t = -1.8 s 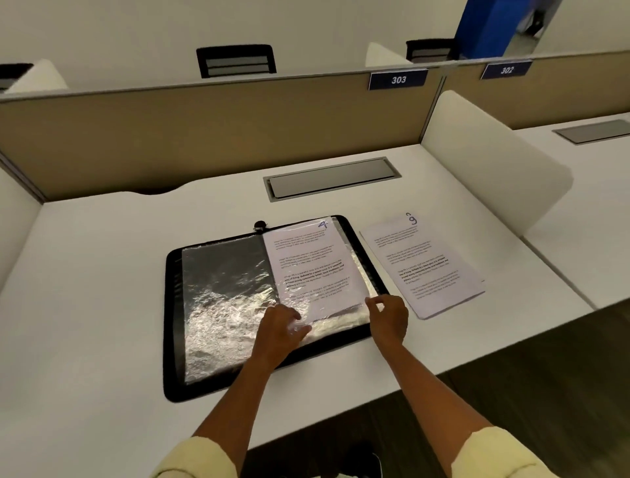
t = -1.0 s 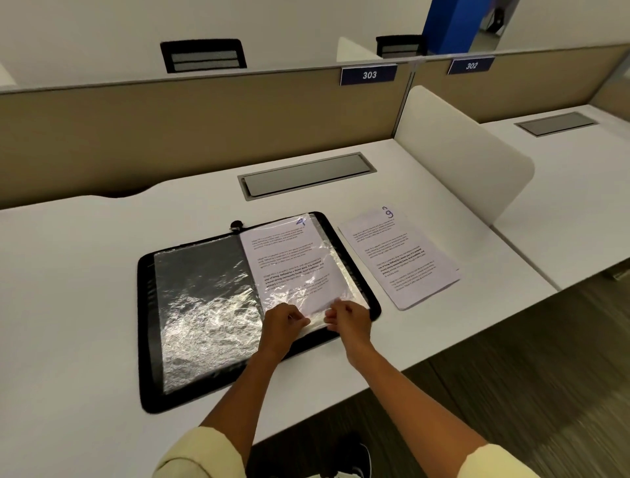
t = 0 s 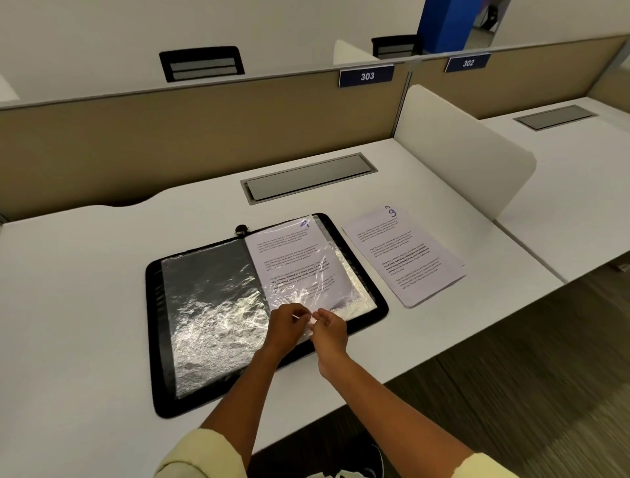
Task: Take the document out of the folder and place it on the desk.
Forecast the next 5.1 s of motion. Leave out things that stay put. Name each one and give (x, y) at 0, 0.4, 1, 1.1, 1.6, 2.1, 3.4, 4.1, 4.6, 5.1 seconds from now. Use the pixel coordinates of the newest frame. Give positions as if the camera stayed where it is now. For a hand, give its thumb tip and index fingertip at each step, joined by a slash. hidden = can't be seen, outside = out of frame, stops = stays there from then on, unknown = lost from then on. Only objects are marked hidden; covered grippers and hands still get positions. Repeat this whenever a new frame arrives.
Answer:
printed sheet marked 4: (299, 267) (299, 267) (299, 267) (299, 267) (299, 267) (300, 268) (317, 323) (389, 393) (455, 378) (435, 298)
left hand: (305, 319)/(310, 317) (303, 317)/(306, 314) (303, 318)/(306, 315) (305, 315)/(306, 316) (313, 311)/(312, 315) (315, 314)/(312, 313) (299, 341)/(292, 317) (325, 336)/(313, 313) (345, 324)/(333, 302) (353, 304)/(337, 285)
right hand: (317, 322)/(316, 309) (318, 322)/(331, 308) (348, 309)/(348, 306) (357, 314)/(356, 311) (324, 319)/(324, 316) (314, 309)/(317, 310) (343, 368)/(346, 361) (449, 441)/(441, 439) (512, 439)/(507, 433) (472, 344)/(471, 338)

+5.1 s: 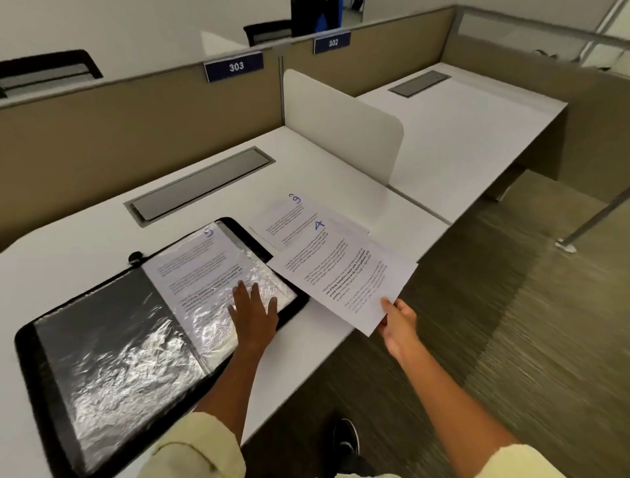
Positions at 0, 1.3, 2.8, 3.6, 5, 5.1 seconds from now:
printed sheet marked 4: (343, 270) (308, 237) stops
printed sheet marked 5: (203, 276) (203, 276) (203, 276) (203, 276) (209, 284) (211, 293)
clear plastic sleeve: (214, 286) (222, 284) (126, 353) (117, 358) stops
left hand: (271, 300)/(252, 286) (235, 283)/(237, 280) (64, 419)/(49, 414) (239, 335)/(232, 325) (218, 336)/(211, 322) (217, 338)/(208, 324)
right hand: (381, 301)/(379, 296) (351, 263)/(353, 258) (273, 304)/(272, 297) (269, 286)/(267, 291) (245, 321)/(248, 318) (250, 323)/(253, 321)

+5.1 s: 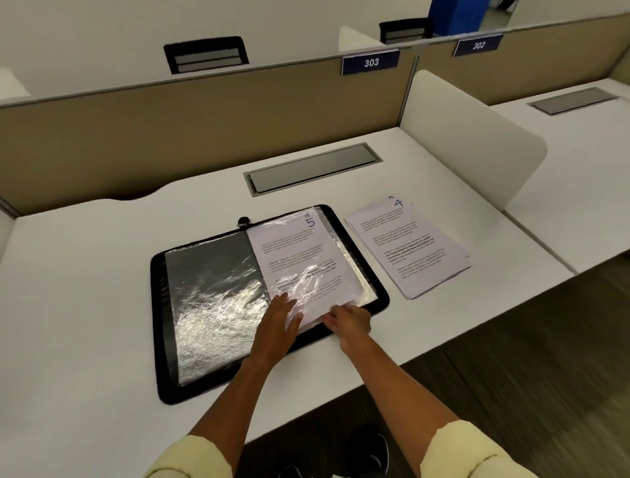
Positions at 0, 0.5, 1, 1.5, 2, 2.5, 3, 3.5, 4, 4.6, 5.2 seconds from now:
printed sheet marked 5: (303, 272) (324, 310) (329, 319) (364, 357) (434, 370) (432, 315) (440, 269) (413, 242) stops
clear plastic sleeve: (307, 271) (307, 271) (307, 271) (307, 271) (307, 271) (307, 271) (307, 271) (307, 271) (309, 267) (243, 278) (222, 299)
left hand: (299, 315)/(294, 298) (306, 322)/(301, 300) (305, 333)/(298, 308) (318, 325)/(306, 304) (333, 322)/(323, 302) (335, 311)/(324, 294) (355, 290)/(337, 286) (364, 289)/(335, 272) (327, 274)/(324, 268) (230, 290)/(239, 285) (185, 333)/(189, 334)
right hand: (330, 311)/(333, 310) (364, 347)/(367, 349) (359, 361)/(361, 361) (414, 401)/(413, 398) (506, 425)/(506, 424) (487, 362)/(492, 359) (487, 306)/(487, 300) (447, 270)/(446, 262) (444, 273)/(448, 273) (352, 285)/(357, 280) (361, 291)/(360, 289)

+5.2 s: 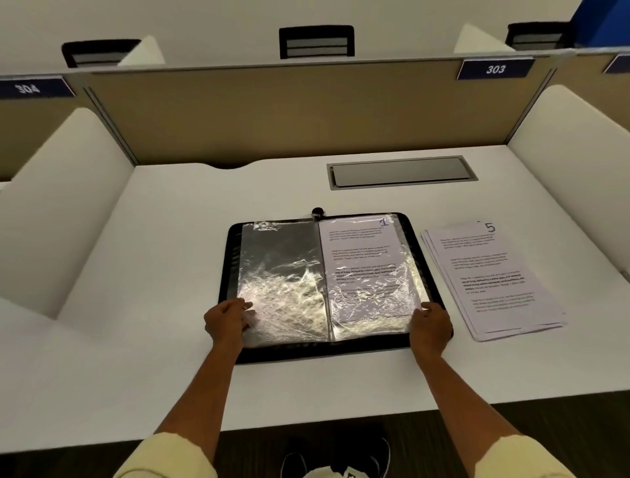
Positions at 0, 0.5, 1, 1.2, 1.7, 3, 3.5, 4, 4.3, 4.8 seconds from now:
printed sheet marked 1: (365, 268) (365, 268) (365, 268) (365, 268) (365, 268) (371, 275) (377, 303) (382, 348) (396, 383) (452, 430)
left hand: (245, 305)/(248, 306) (241, 307)/(231, 295) (353, 313)/(342, 304) (368, 336)/(359, 319) (362, 318)/(360, 322) (352, 329)/(347, 305) (345, 340)/(346, 319) (332, 357)/(341, 339) (339, 354)/(342, 346) (348, 352)/(343, 353)
right hand: (423, 314)/(421, 311) (420, 310)/(423, 312) (419, 296)/(411, 304) (417, 291)/(418, 288) (411, 323)/(404, 318) (385, 323)/(384, 327) (394, 342)/(396, 344) (406, 414)/(407, 409) (431, 460)/(433, 455) outside

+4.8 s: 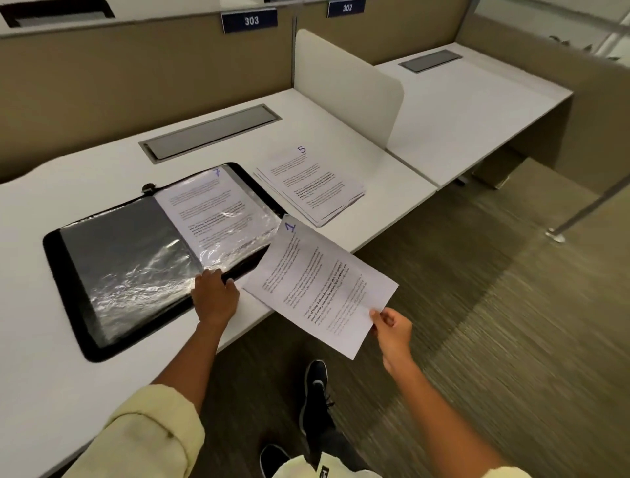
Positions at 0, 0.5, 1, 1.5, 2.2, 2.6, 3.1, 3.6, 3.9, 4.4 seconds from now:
printed sheet marked 1: (321, 285) (341, 249) (329, 201) (313, 181) stops
clear plastic sleeve: (219, 220) (219, 220) (219, 220) (219, 220) (227, 216) (169, 220) (139, 255) (137, 264) (131, 264) (131, 264)
left hand: (228, 281)/(225, 285) (246, 267)/(234, 255) (264, 234)/(243, 223) (281, 221)/(244, 213) (237, 218)/(236, 213) (179, 225)/(177, 220) (81, 258)/(104, 269) (98, 303)/(78, 294) (146, 271)/(131, 263) (240, 253)/(224, 246)
right hand: (372, 314)/(369, 314) (377, 289)/(377, 287) (356, 236)/(356, 233) (344, 206)/(341, 200) (347, 203)/(346, 201) (288, 213)/(282, 212) (268, 225)/(272, 217) (273, 223)/(271, 226) (268, 219)/(271, 219) (264, 213)/(262, 212)

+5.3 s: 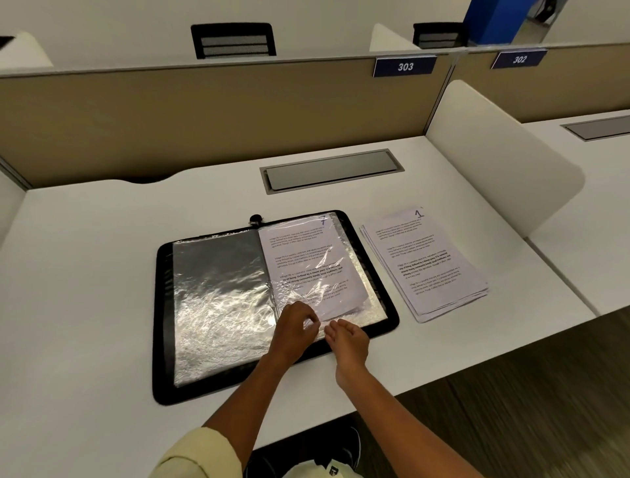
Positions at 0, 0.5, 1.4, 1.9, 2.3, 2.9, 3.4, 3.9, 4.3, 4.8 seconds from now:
printed sheet marked 7: (311, 269) (312, 268) (327, 315) (328, 323) (344, 356) (403, 406) (451, 358) (435, 296) (426, 271) (421, 260)
left hand: (317, 324)/(316, 322) (320, 327)/(312, 318) (285, 337)/(287, 314) (282, 344)/(284, 320) (286, 361)/(285, 334) (318, 380)/(308, 351) (335, 344)/(325, 318) (364, 313)/(338, 279) (366, 318)/(341, 292) (354, 306)/(346, 286)
right hand: (334, 327)/(335, 321) (327, 312)/(329, 311) (351, 365)/(350, 370) (349, 374)/(351, 365) (378, 423)/(379, 417) outside (495, 431)/(490, 421) (462, 341)/(463, 332) (453, 303)/(449, 307) (449, 300)/(453, 300)

